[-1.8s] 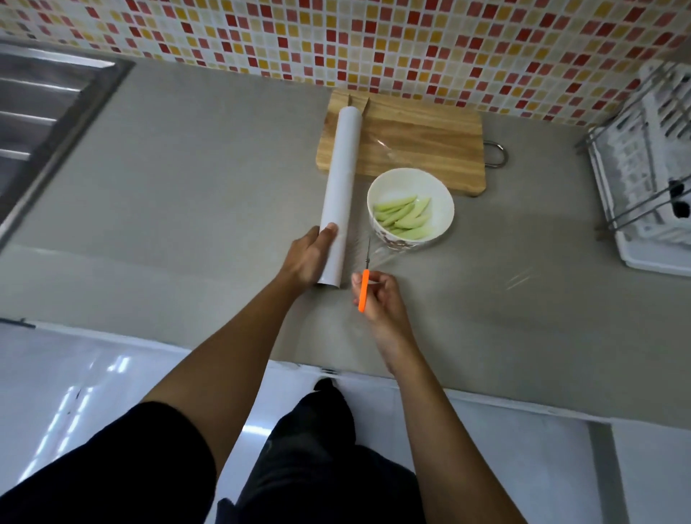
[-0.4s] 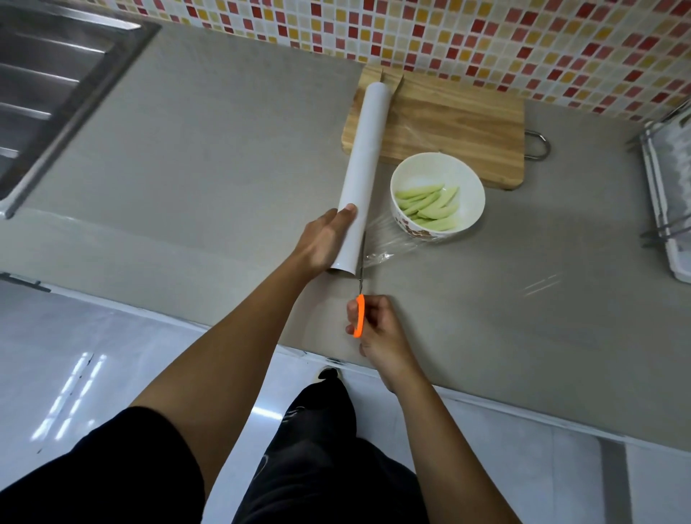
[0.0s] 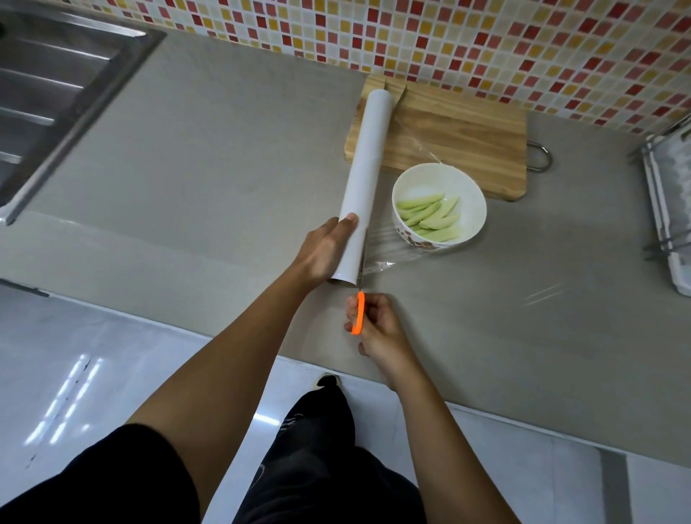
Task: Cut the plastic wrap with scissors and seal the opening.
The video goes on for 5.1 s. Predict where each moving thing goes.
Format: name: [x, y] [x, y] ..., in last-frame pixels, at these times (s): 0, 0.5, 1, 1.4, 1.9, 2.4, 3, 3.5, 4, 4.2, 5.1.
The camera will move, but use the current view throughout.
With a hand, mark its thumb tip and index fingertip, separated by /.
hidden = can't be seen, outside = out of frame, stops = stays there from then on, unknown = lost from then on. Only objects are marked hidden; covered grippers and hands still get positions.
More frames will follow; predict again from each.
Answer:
white roll of plastic wrap: [363, 185] [360, 186] [359, 189] [354, 188] [341, 195] [322, 192] [307, 186] [296, 182] [271, 184] [263, 188] [275, 202]
orange-handled scissors: [361, 295] [365, 277] [370, 247] [369, 221] [367, 206] [357, 199] [346, 177] [345, 163] [341, 157] [320, 199] [312, 242]
left hand: [354, 214]/[351, 243] [351, 215]/[351, 243] [348, 217]/[351, 242] [344, 217]/[346, 239] [324, 225]/[328, 244] [300, 219]/[309, 242] [284, 210]/[299, 229] [269, 203]/[289, 224] [241, 207]/[266, 231] [245, 205]/[264, 218] [255, 186]/[254, 174]
right hand: [346, 298]/[353, 302] [349, 275]/[354, 282] [359, 242]/[362, 255] [357, 218]/[360, 232] [356, 199]/[353, 222] [347, 194]/[346, 212] [339, 168]/[336, 193] [338, 149]/[333, 174] [332, 147]/[326, 170] [306, 196]/[320, 206] [414, 150]/[428, 153]

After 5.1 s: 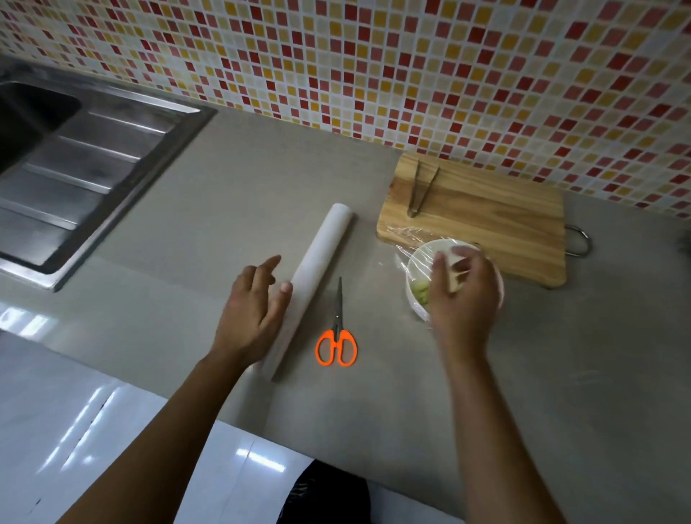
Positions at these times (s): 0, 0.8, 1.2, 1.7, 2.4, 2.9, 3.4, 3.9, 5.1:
white bowl of green slices: [451, 281] [458, 328] [465, 331] [468, 325] [470, 323] [470, 323] [468, 323] [471, 321] [466, 327]
left hand: [289, 281]/[289, 261] [429, 275]/[435, 303] [423, 277]/[422, 290] [406, 242]/[400, 265] [412, 255]/[422, 276] [425, 259]/[428, 283] [430, 265]/[428, 280] [429, 256]/[427, 273] [440, 272]/[441, 284]
right hand: [451, 253]/[465, 252] [542, 302]/[499, 317] [521, 292]/[522, 300] [519, 276]/[504, 312] [515, 279]/[502, 286] [506, 275]/[493, 280] [514, 273]/[500, 279] [519, 274]/[502, 273] [492, 279]/[486, 289]

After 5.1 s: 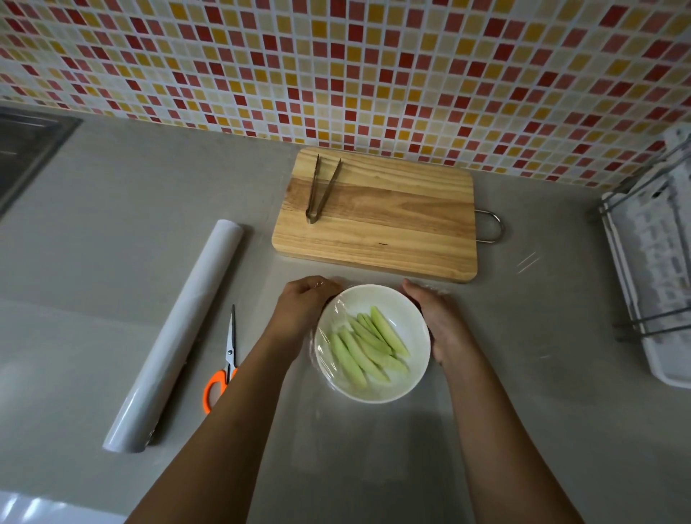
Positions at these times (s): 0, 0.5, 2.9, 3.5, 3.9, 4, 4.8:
left hand: [337, 287]/[341, 299] [335, 272]/[344, 287] [339, 296]/[348, 292] [348, 297]/[356, 294] [347, 297]/[355, 295] [347, 297]/[356, 295] [351, 292]/[355, 291]

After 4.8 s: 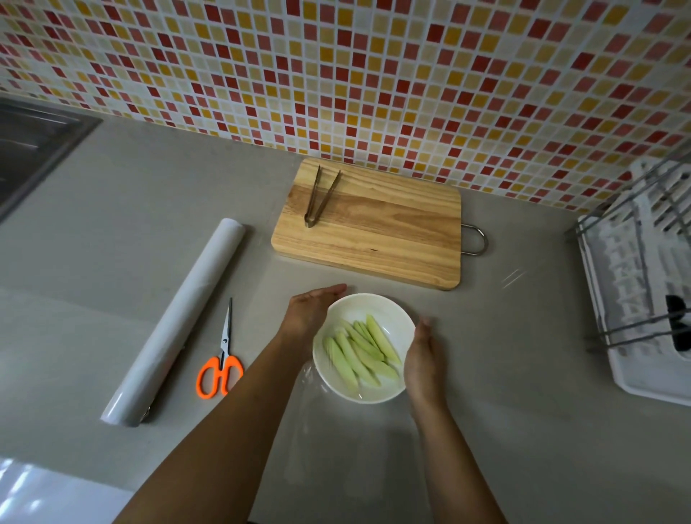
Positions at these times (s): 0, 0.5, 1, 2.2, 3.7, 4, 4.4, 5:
left hand: [341, 291]/[345, 291] [295, 273]/[307, 294] [316, 293]/[335, 327] [342, 281]/[359, 302] [347, 301]/[359, 288] [337, 311]/[363, 304] [337, 312]/[358, 307] [332, 293]/[365, 304]
right hand: [425, 318]/[399, 330] [401, 307]/[394, 290] [411, 354]/[409, 346] [398, 309]/[387, 289] [421, 288]/[380, 302] [422, 291]/[393, 301] [454, 302]/[423, 310] [414, 307]/[378, 308]

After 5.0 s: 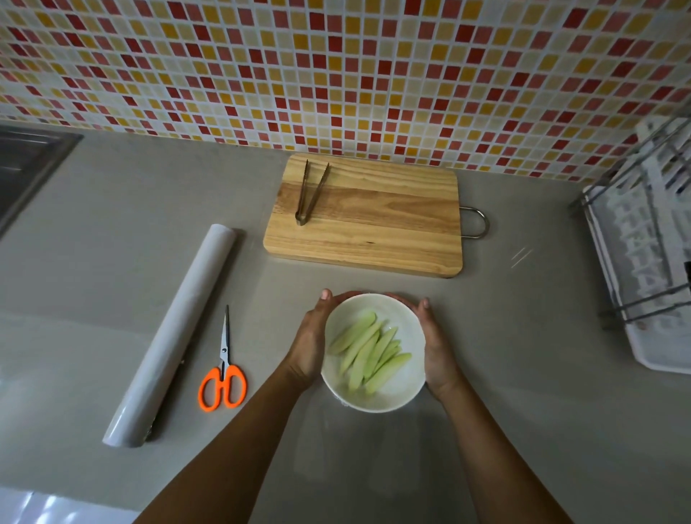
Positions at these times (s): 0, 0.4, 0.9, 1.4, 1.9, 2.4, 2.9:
white bowl of green slices: [374, 352] [372, 353] [376, 350] [372, 351] [363, 337] [353, 331] [352, 323]
left hand: [328, 292]/[364, 300] [332, 287]/[360, 322] [315, 296]/[345, 320] [319, 291]/[344, 318] [283, 333]/[318, 330] [290, 304]/[324, 295] [282, 289]/[313, 297]
right hand: [415, 299]/[378, 302] [407, 300]/[380, 318] [389, 277]/[361, 299] [401, 270]/[378, 324] [408, 311]/[405, 290] [399, 299]/[388, 280] [408, 298]/[384, 298]

